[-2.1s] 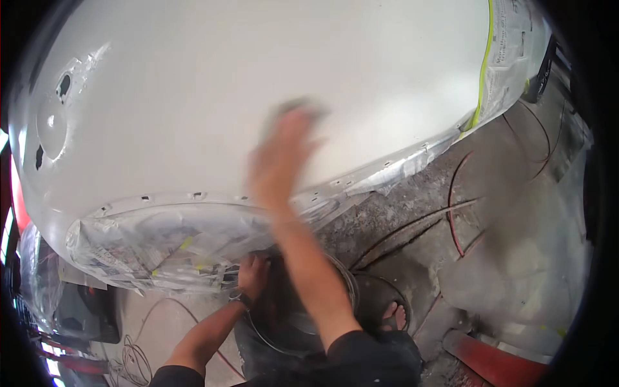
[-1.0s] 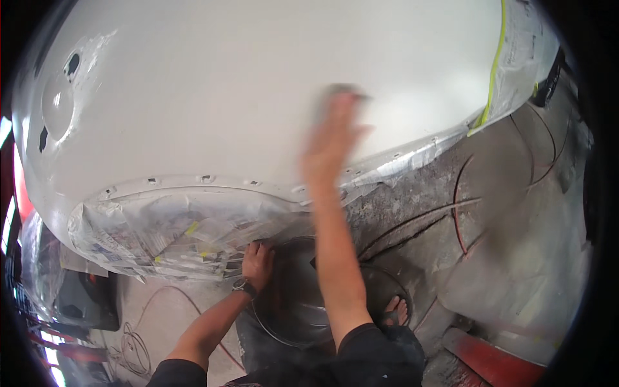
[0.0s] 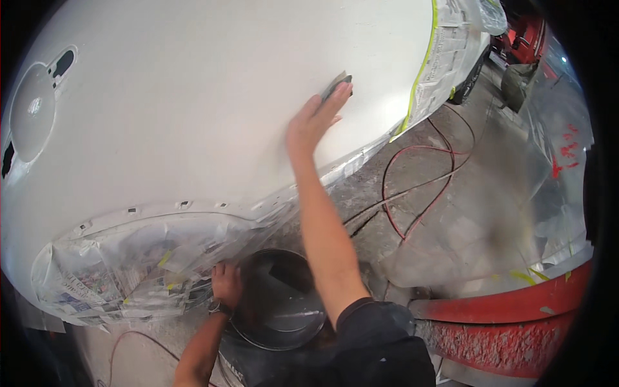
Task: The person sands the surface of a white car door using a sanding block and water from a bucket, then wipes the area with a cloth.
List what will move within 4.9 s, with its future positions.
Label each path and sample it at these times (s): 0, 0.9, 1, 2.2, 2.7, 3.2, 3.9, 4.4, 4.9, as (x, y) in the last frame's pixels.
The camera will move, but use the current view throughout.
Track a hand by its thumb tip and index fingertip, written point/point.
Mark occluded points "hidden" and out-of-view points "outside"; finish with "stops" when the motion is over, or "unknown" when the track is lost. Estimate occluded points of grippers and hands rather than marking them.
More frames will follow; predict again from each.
sanding block wrapped in dark sandpaper: (337, 90) (251, 271) (266, 284) (359, 55) (351, 60) (306, 76) (367, 27) (366, 30) (351, 68)
right hand: (306, 100)/(337, 87) (249, 273)/(251, 271) (262, 285)/(265, 287) (317, 61)/(350, 48) (307, 62)/(345, 51) (277, 90)/(312, 69) (332, 37)/(361, 21) (319, 39)/(355, 24) (313, 71)/(339, 57)

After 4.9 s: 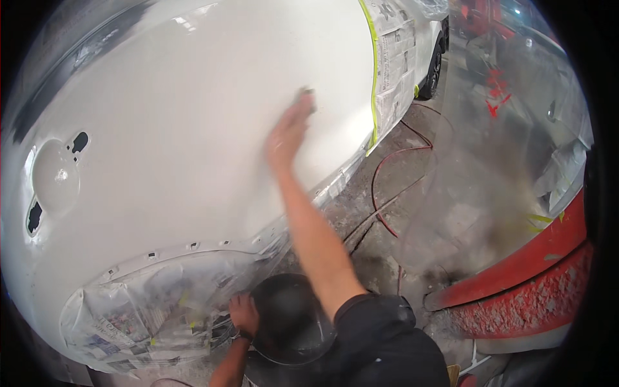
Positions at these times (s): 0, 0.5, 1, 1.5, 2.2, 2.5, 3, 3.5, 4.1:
sanding block wrapped in dark sandpaper: (304, 104) (285, 121) (256, 155) (272, 161) (281, 20) (288, 44) (291, 36) (302, 24) (226, 53)
right hand: (273, 116)/(292, 97) (256, 142)/(275, 120) (238, 173)/(262, 147) (260, 159)/(282, 137) (261, 43)/(282, 16) (264, 55)/(290, 30) (267, 62)/(285, 32) (276, 44)/(293, 21) (220, 68)/(232, 30)

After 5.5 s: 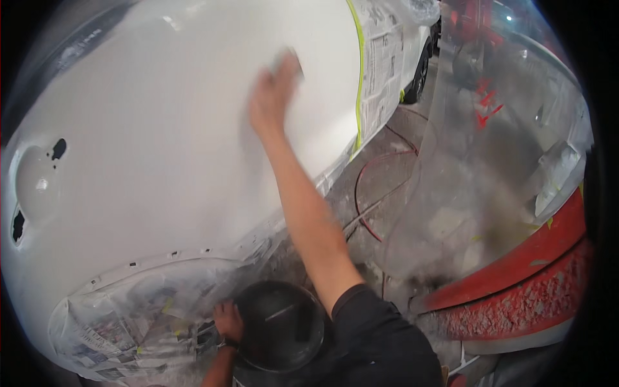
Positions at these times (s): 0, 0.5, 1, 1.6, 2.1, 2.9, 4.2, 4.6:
sanding block wrapped in dark sandpaper: (288, 67) (275, 147) (228, 179) (265, 172) (305, 159) (297, 180) (187, 136) (114, 152)
right hand: (267, 78)/(292, 63) (248, 159)/(278, 142) (220, 186)/(243, 160) (257, 177)/(277, 156) (285, 167)/(305, 157) (291, 178)/(304, 171) (189, 155)/(186, 117) (129, 167)/(114, 120)

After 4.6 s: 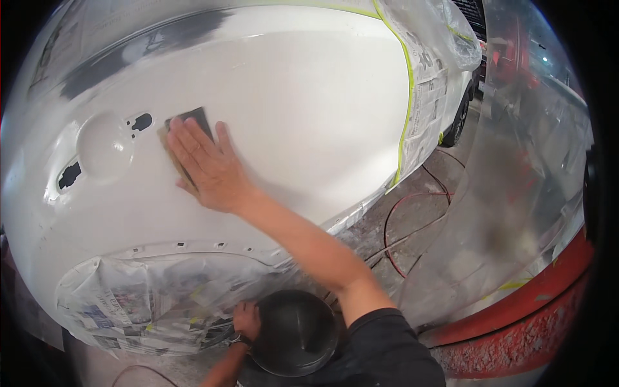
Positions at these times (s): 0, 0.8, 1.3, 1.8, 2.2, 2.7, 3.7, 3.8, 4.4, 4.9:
sanding block wrapped in dark sandpaper: (190, 140) (232, 95) (156, 163) (168, 141) (173, 134) (222, 127) (137, 199) (147, 200) (293, 133) (276, 95)
right hand: (199, 157)/(197, 113) (212, 136)/(221, 90) (170, 197)/(150, 155) (187, 174)/(163, 134) (183, 178)/(161, 139) (202, 173)/(189, 132) (168, 235)/(150, 203) (163, 237)/(141, 209) (242, 163)/(256, 125) (229, 127)/(239, 88)

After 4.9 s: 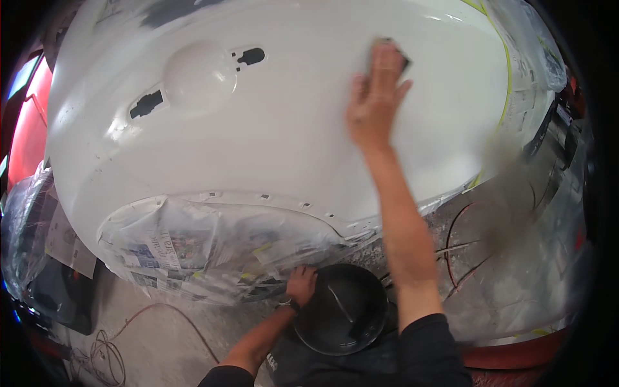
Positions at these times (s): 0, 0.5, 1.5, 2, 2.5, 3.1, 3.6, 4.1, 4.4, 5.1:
sanding block wrapped in dark sandpaper: (387, 61) (337, 78) (344, 178) (373, 181) (408, 182) (419, 193) (275, 184) (281, 178) (196, 161) (273, 162)
right hand: (331, 83)/(348, 44) (294, 117)/(319, 71) (336, 176)/(367, 161) (365, 174)/(391, 168) (394, 183)/(409, 178) (407, 188)/(421, 187) (267, 221)/(264, 181) (274, 210)/(249, 177) (217, 197)/(184, 172) (285, 187)/(254, 183)

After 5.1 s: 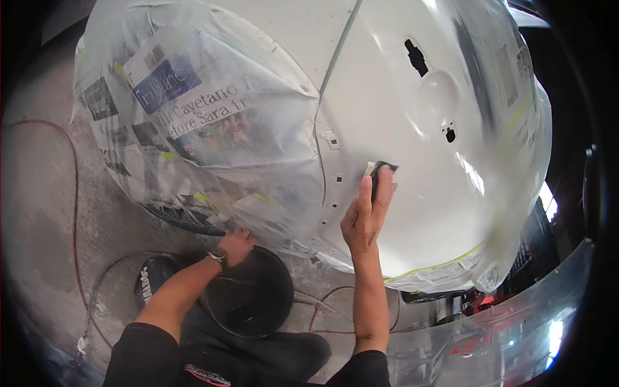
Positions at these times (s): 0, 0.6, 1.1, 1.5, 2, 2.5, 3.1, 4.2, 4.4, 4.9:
sanding block wrapped in dark sandpaper: (380, 177) (380, 168) (385, 173) (379, 156) (373, 138) (348, 113) (353, 112) (359, 199) (374, 179) (366, 184)
right hand: (353, 190)/(361, 174) (371, 190)/(390, 156) (378, 181)/(398, 169) (377, 164)/(387, 132) (364, 128)/(361, 121) (333, 105)/(351, 109) (335, 110)/(356, 114) (349, 191)/(360, 196) (354, 164)/(370, 169) (351, 177)/(365, 183)

